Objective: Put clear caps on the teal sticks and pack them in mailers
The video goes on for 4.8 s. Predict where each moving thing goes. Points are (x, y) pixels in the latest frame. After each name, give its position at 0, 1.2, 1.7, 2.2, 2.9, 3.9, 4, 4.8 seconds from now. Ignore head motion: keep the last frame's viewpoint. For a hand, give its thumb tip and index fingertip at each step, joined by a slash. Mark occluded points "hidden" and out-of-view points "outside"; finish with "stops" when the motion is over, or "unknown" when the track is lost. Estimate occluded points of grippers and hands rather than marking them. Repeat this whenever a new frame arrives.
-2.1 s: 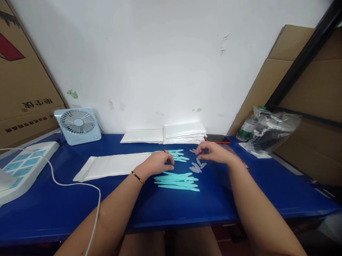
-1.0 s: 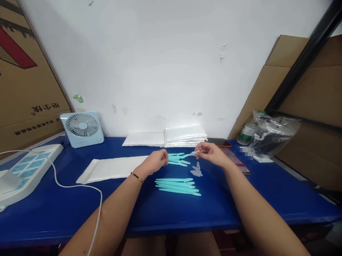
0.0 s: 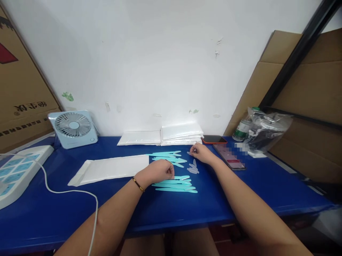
teal stick: hidden (170, 181) (173, 180) (172, 174) (173, 162) hidden hidden hidden
teal stick: hidden hidden hidden hidden (172, 181) (175, 179) (174, 178) (173, 161)
clear plastic cap: hidden (195, 151) (194, 147) (187, 159) (185, 161) hidden hidden hidden
clear plastic cap: hidden hidden hidden hidden hidden (193, 165) (194, 164) (190, 158)
left hand: (175, 178)/(173, 180) (174, 171)/(173, 168) (175, 182)/(173, 181) (172, 175)/(169, 175) (167, 164)/(167, 166) (175, 181)/(172, 179) (174, 177)/(171, 178) (169, 162)/(170, 163)
right hand: (191, 154)/(192, 153) (195, 149)/(197, 150) (193, 149)/(194, 148) (191, 160)/(189, 159) (188, 163)/(187, 161) (198, 165)/(195, 163) (198, 164)/(196, 163) (192, 160)/(189, 158)

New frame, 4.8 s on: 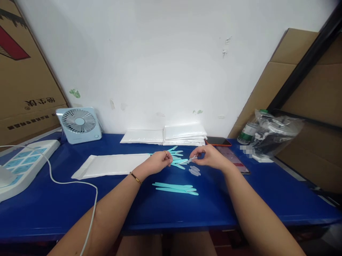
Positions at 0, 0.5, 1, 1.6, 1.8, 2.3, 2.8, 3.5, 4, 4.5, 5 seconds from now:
teal stick: hidden hidden hidden hidden (174, 185) (176, 184) (175, 162) hidden hidden hidden hidden
teal stick: hidden hidden hidden hidden hidden (170, 183) (170, 183) (171, 180) (174, 163) (175, 159) (174, 159)
clear plastic cap: (192, 159) (193, 156) (189, 159) (184, 157) hidden hidden hidden hidden hidden hidden hidden
clear plastic cap: hidden hidden hidden hidden hidden hidden hidden (193, 171) (193, 155) (190, 153) hidden
left hand: (170, 161)/(171, 163) (171, 159)/(170, 161) (170, 161)/(171, 162) (171, 158)/(172, 158) (175, 168)/(174, 163) (177, 186)/(173, 180) (172, 162)/(169, 166) (178, 178)/(174, 171) (171, 167)/(172, 170) (173, 162)/(172, 164) (175, 163)/(174, 157)
right hand: (194, 161)/(191, 159) (192, 159)/(191, 157) (190, 161)/(188, 159) (186, 160)/(183, 156) (196, 162)/(193, 160) (198, 162)/(194, 161) (192, 159)/(190, 159) (195, 173)/(191, 168) (193, 158)/(191, 156) (194, 156)/(193, 156) (189, 159)/(188, 157)

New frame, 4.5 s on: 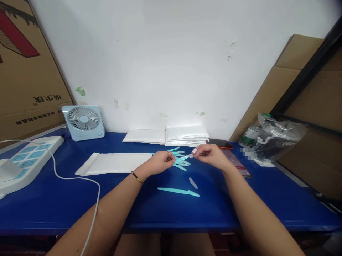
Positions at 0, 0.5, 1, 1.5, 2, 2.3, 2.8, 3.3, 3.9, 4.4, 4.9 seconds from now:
bunch of teal sticks: (176, 157) (176, 157) (176, 157) (176, 157) (177, 160) (184, 166) (184, 161) (185, 151) (187, 156) (200, 148) (195, 149)
teal stick: (179, 191) (179, 191) (175, 174) (177, 172) (178, 171) hidden hidden hidden hidden hidden hidden
clear plastic cap: (193, 183) (193, 183) (193, 173) (190, 172) hidden hidden hidden hidden hidden hidden hidden
left hand: (175, 162)/(174, 164) (177, 164)/(176, 157) (172, 175)/(171, 175) (173, 175)/(173, 175) (175, 173)/(168, 150) (176, 172)/(178, 164) (177, 168)/(176, 162) (186, 162)/(185, 159) (192, 174)/(186, 171) (183, 167)/(177, 156) (150, 172)/(154, 160)
right hand: (196, 157)/(195, 157) (191, 160)/(190, 158) (196, 176)/(194, 175) (192, 173)/(189, 174) (192, 180)/(182, 154) (189, 175)/(181, 158) (187, 166)/(183, 156) (173, 154)/(168, 145) (177, 158)/(178, 139) (192, 141)/(193, 145) (186, 149)/(189, 151)

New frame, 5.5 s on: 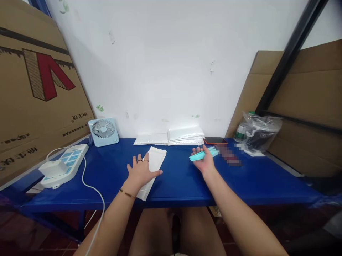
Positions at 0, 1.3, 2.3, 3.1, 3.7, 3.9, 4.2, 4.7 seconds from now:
white bubble mailer: (150, 171) (172, 166) (172, 167) (180, 150) (174, 184) (173, 188) (173, 179) (170, 172)
bunch of teal sticks: (204, 154) (201, 154) (200, 155) (188, 136) hidden hidden hidden hidden
left hand: (158, 172)/(149, 157) (171, 174)/(175, 152) (178, 176)/(177, 152) (188, 149)/(187, 138) (162, 179)/(172, 172) (167, 219)/(170, 200) (166, 198)/(168, 193) (171, 189)/(175, 188)
right hand: (202, 145)/(203, 150) (198, 146)/(196, 152) (193, 147)/(191, 151) (184, 131)/(183, 125) (187, 200)/(188, 202) (187, 211)/(183, 209) (186, 195)/(184, 190) (181, 191)/(177, 189)

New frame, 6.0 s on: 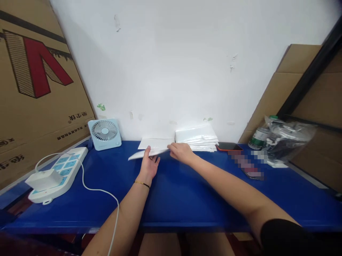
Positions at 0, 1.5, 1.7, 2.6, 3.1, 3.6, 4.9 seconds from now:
white bubble mailer: (151, 151) (173, 144) (176, 135) (160, 135) (140, 135) (130, 171) (130, 171)
left hand: (150, 148)/(152, 148) (175, 125)/(162, 113) (185, 119)/(169, 100) (158, 114)/(152, 106) (154, 133)/(143, 119) (192, 184)/(181, 172) (187, 174)/(185, 171)
right hand: (172, 152)/(169, 149) (194, 184)/(191, 169) (194, 185)/(190, 169) (197, 176)/(194, 164) (213, 165)/(209, 164) (213, 169)/(211, 169) (200, 170)/(198, 169)

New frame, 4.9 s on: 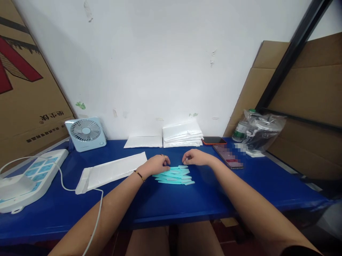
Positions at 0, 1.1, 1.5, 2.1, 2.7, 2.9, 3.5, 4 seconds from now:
teal stick: hidden (172, 166) (170, 159) (173, 160) hidden hidden hidden hidden
teal stick: hidden hidden (174, 169) (173, 167) (171, 159) (170, 159) hidden hidden
left hand: (171, 169)/(170, 167) (172, 166)/(169, 166) (165, 162)/(164, 162) (169, 167)/(168, 168) (165, 162)/(163, 162) (168, 163)/(164, 163) (166, 162)/(165, 162) (169, 169)/(167, 170)
right hand: (185, 165)/(183, 164) (184, 167)/(185, 164) (186, 161)/(188, 159) (184, 167)/(185, 167) (185, 161)/(187, 160) (175, 172)/(178, 171) (185, 160)/(187, 159) (184, 169)/(185, 168)

